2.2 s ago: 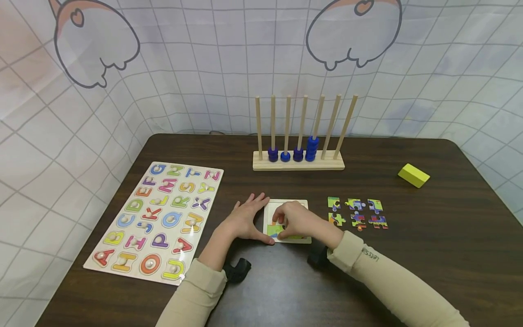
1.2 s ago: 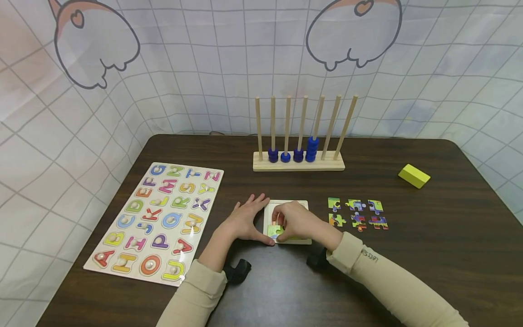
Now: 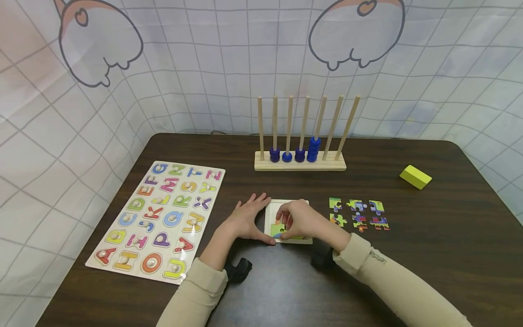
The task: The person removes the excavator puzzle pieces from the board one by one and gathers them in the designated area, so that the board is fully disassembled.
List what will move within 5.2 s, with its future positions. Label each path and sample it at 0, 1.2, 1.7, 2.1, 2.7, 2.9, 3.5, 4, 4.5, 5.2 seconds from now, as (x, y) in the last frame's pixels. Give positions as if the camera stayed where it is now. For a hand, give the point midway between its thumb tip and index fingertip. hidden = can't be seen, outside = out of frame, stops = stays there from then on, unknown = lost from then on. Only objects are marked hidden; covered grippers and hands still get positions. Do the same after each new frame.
green and blue corner puzzle piece: (278, 231) (308, 231) (330, 233) (337, 238) (338, 240) (338, 240) (337, 238) (337, 238) hidden hidden
right hand: (278, 228) (307, 228) (329, 231) (335, 235) (336, 236) (335, 236) (332, 231) (320, 230) (304, 229) (288, 229)

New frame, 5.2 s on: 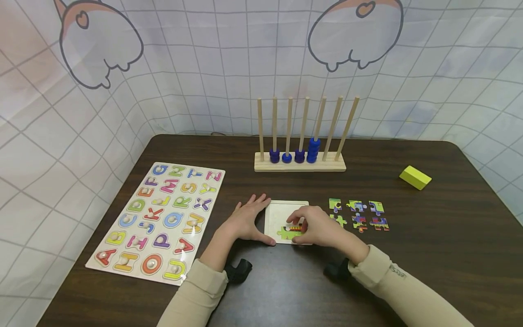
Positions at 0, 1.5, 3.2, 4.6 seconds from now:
green edge puzzle piece with tabs: (287, 234) (287, 233) (320, 238) (364, 244)
right hand: (288, 230) (289, 233) (321, 236) (362, 243)

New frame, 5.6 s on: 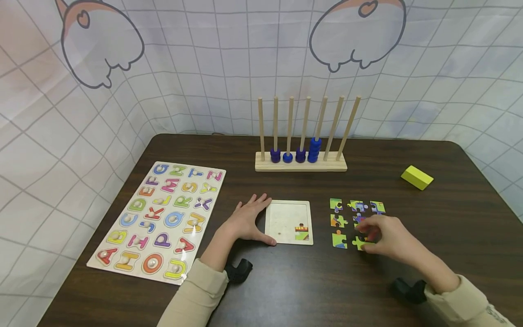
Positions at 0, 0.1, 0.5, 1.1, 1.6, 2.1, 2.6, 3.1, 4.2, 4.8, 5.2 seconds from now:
green and orange corner puzzle piece: (302, 233) (302, 233) (302, 233) (302, 233) (302, 233) (301, 233) (301, 232) (302, 233) (328, 234) (353, 238) (369, 239)
right hand: (354, 237) (351, 237) (337, 235) (314, 233) (301, 230) (299, 230) (299, 231) (300, 230) (326, 232) (350, 235) (364, 238)

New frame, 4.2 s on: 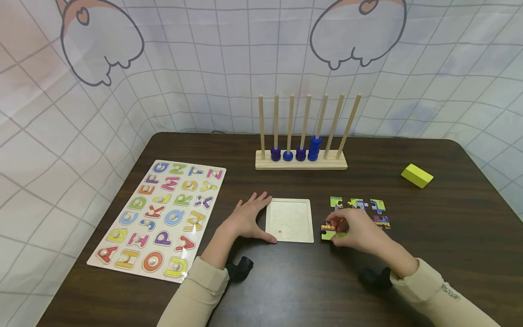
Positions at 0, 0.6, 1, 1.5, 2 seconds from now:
green and orange corner puzzle piece: (328, 232) (354, 236) (370, 237) (383, 242) (387, 242)
right hand: (326, 230) (350, 233) (365, 236) (378, 239) (381, 239)

